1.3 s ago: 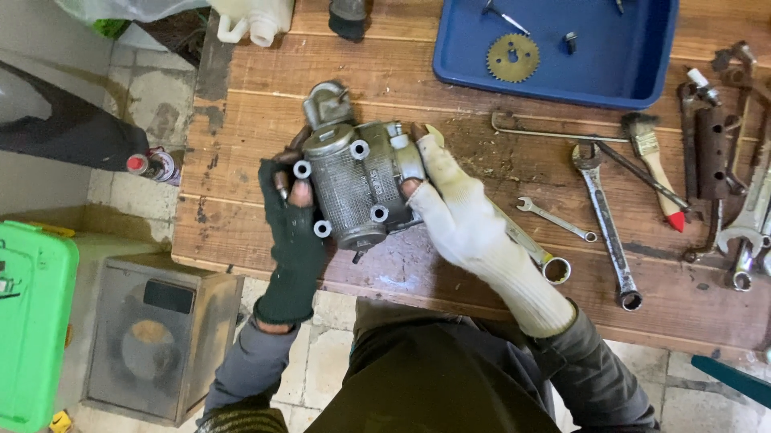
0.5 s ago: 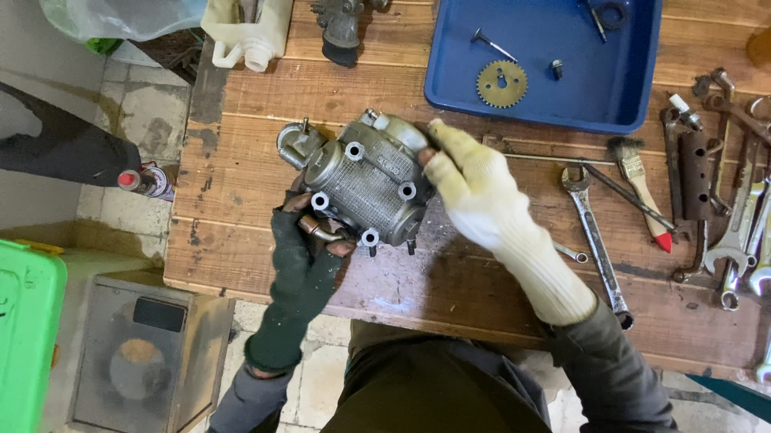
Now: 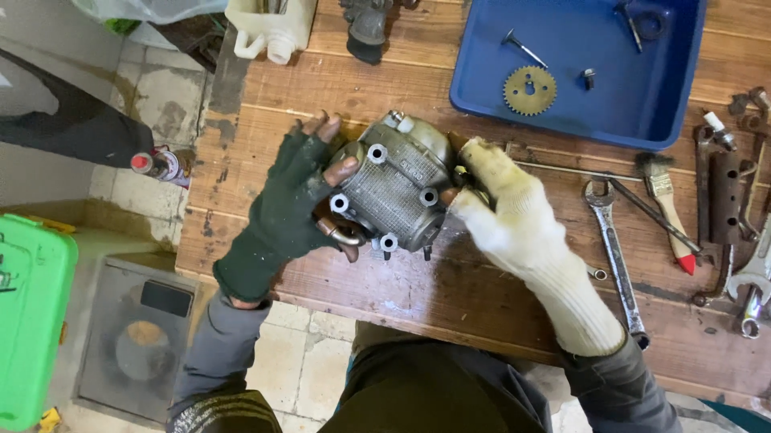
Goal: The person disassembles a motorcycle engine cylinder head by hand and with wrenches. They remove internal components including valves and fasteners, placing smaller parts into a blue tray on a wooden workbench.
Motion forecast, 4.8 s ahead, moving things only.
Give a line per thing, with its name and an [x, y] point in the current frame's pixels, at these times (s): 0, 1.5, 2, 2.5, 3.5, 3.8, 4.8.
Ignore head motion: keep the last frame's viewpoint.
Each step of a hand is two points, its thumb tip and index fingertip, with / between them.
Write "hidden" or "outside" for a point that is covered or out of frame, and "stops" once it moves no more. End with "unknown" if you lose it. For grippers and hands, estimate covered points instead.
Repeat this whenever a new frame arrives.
silver cylinder head with copper pipe: [388, 186] [422, 175] [433, 177] [427, 174] [433, 177] stops
black ring gasket: [651, 24] [651, 24] [651, 24] [654, 20] [512, 202] [490, 213] [488, 208]
left hand: [365, 263]/[358, 161] [409, 152]/[398, 114] [412, 160]/[389, 99] [414, 158]/[386, 106] [421, 154]/[399, 113] stops
right hand: [450, 192]/[463, 146] [501, 134]/[488, 116] [671, 58]/[691, 23] [648, 38]/outside [497, 224]/[517, 210] [489, 220]/[497, 204] [477, 214]/[502, 208]

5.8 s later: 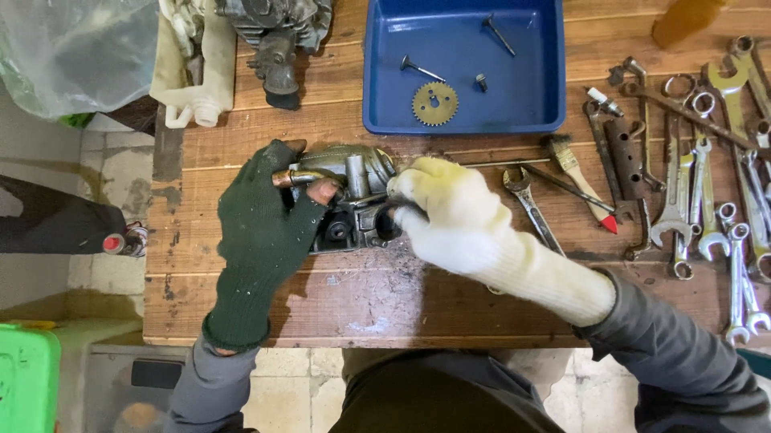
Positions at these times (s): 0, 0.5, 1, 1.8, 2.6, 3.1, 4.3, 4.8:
silver cylinder head with copper pipe: [345, 200] [343, 206] [327, 203] [328, 209] [329, 196] [306, 187] [313, 197] [328, 219]
left hand: [326, 183]/[303, 144] [320, 187]/[297, 147] [278, 185]/[297, 155] [285, 215]/[298, 179] [283, 179]/[295, 146] [250, 198]/[263, 161] [259, 247]/[260, 208] [279, 262]/[267, 237]
right hand: [396, 214]/[394, 191] [410, 217]/[400, 198] [406, 215]/[397, 195] [479, 150]/[462, 121] [397, 263]/[396, 182] [375, 229]/[355, 167] [369, 243]/[365, 173] [379, 269]/[377, 206]

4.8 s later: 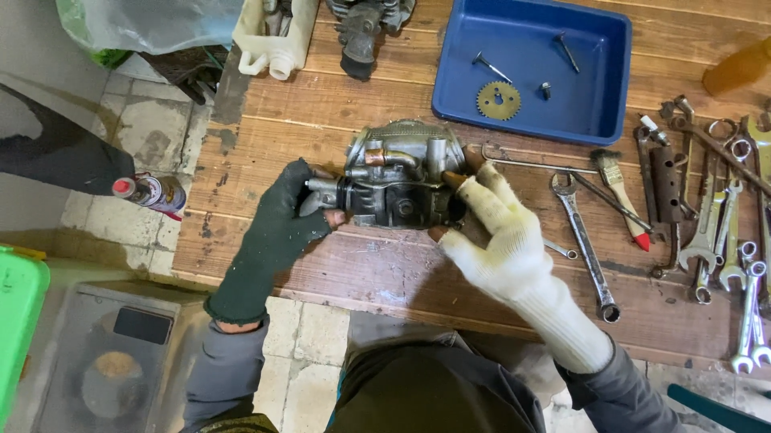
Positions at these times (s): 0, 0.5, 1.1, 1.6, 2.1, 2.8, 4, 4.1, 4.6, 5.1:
silver cylinder head with copper pipe: [398, 178] [402, 208] [410, 229] [408, 240] [408, 240] [412, 226] [356, 156] [351, 156] [349, 162] [358, 168]
shiny steel engine valve: [492, 67] [492, 67] [492, 67] [492, 67] [488, 146] [483, 275] [414, 174] [401, 162] [370, 159] [375, 170]
left hand: [339, 212]/[329, 187] [349, 256]/[349, 206] [348, 268]/[350, 225] [357, 262]/[348, 218] [358, 262]/[360, 223] [361, 269]/[357, 242] [317, 191]/[313, 201] [316, 195]/[314, 201] [316, 208]/[321, 207] [331, 212]/[334, 217]
right hand: [440, 232]/[452, 172] [440, 275]/[461, 232] [464, 288]/[468, 257] [485, 87]/[493, 50] [488, 71]/[489, 52] [490, 251]/[480, 233] [427, 176]/[457, 146] [407, 175]/[435, 148] [378, 180]/[381, 169] [372, 178]/[377, 169]

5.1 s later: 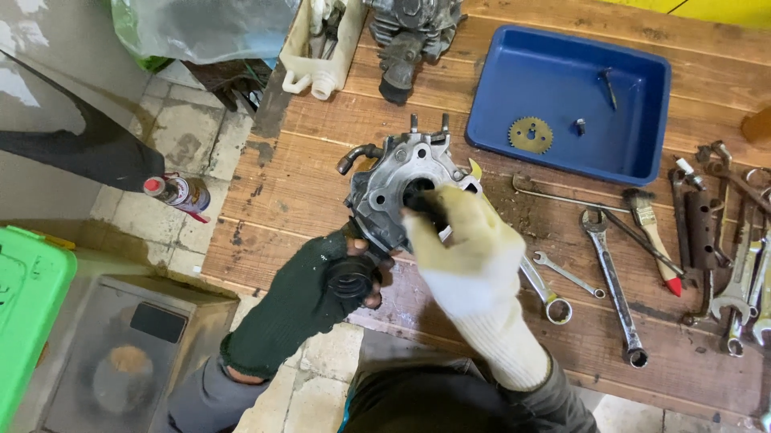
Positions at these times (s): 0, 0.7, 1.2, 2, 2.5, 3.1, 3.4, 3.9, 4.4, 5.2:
silver cylinder head with copper pipe: [404, 195] [415, 204] [428, 206] [424, 205] [420, 201] [417, 210] [404, 213] [380, 205] [376, 209] [378, 214]
dark steel engine valve: [610, 89] [610, 89] [610, 89] [610, 89] [603, 63] [509, 156] [436, 228] [390, 220] [377, 217] [383, 224]
left hand: [375, 236]/[376, 240] [381, 254]/[385, 254] [397, 255]/[397, 260] [373, 255]/[394, 242] [372, 251]/[399, 244] [371, 262]/[399, 250] [359, 270]/[384, 260] [340, 268]/[372, 260] [341, 272]/[373, 272] [343, 277]/[371, 272]
right hand: [417, 206]/[424, 198] [438, 230]/[443, 219] [444, 224]/[489, 176] [642, 99]/[653, 73] [606, 74]/[603, 58] [580, 165]/[570, 138] [467, 247]/[467, 224] [407, 239]/[408, 216] [383, 228]/[386, 208] [396, 238]/[395, 221]

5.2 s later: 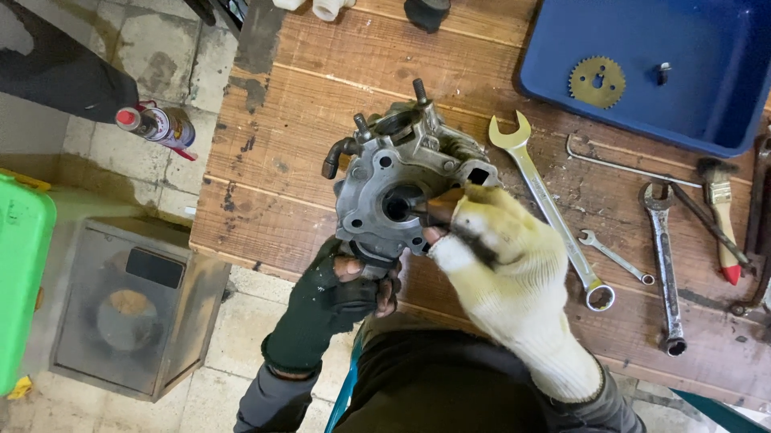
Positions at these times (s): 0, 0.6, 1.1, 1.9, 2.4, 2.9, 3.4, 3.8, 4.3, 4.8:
silver cylinder head with copper pipe: [401, 186] [409, 188] [416, 204] [426, 207] [476, 251] [481, 257] [478, 259] [482, 253] [434, 211] [341, 144]
dark steel engine valve: [414, 210] [421, 222] [426, 238] [426, 238] hidden hidden hidden hidden hidden hidden
left hand: [359, 264]/[390, 254] [369, 276]/[392, 254] [373, 282]/[392, 247] [384, 293]/[409, 274] [434, 321]/[441, 285] [432, 321]/[442, 273] [433, 323]/[437, 288] [434, 322]/[431, 295] [388, 288]/[390, 235] [330, 223]/[299, 192]
right hand: [434, 233]/[432, 211] [425, 247]/[428, 220] [467, 301]/[482, 278] [529, 267]/[538, 228] [567, 310]/[580, 243] [599, 307]/[597, 237] [581, 299]/[599, 247] [595, 296]/[607, 236] [543, 235]/[532, 172] [412, 152]/[407, 96]

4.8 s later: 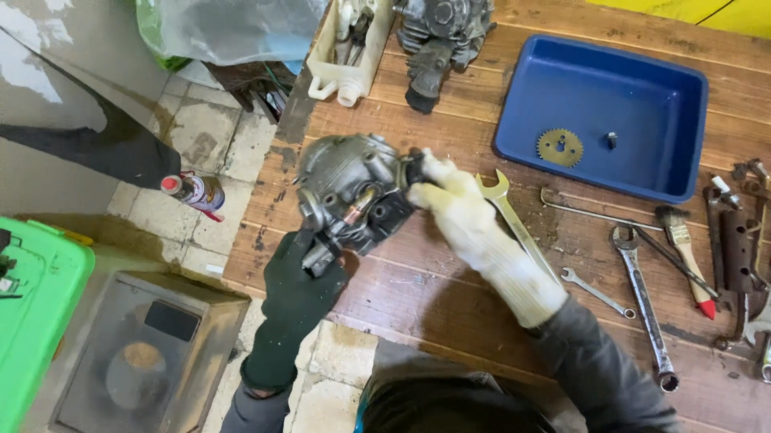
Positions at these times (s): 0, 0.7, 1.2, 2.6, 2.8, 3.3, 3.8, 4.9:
silver cylinder head with copper pipe: [354, 195] [316, 175] [331, 174] [359, 197] stops
grey finned cylinder head: [441, 30] [441, 30] [441, 30] [469, 12] [467, 11] [473, 11] [545, 75] [523, 265]
left hand: [343, 257]/[319, 231] [335, 248]/[303, 220] [348, 242]/[318, 216] [484, 52]/outside [474, 50]/outside [465, 54]/outside [508, 154]/[500, 57] [400, 308]/[483, 319]
right hand: [409, 197]/[405, 157] [378, 170]/[377, 145] [425, 205]/[420, 179] [513, 352]/[525, 343] [512, 353]/[525, 343] [509, 352]/[523, 337] [567, 373]/[566, 340] [768, 407]/[634, 204]

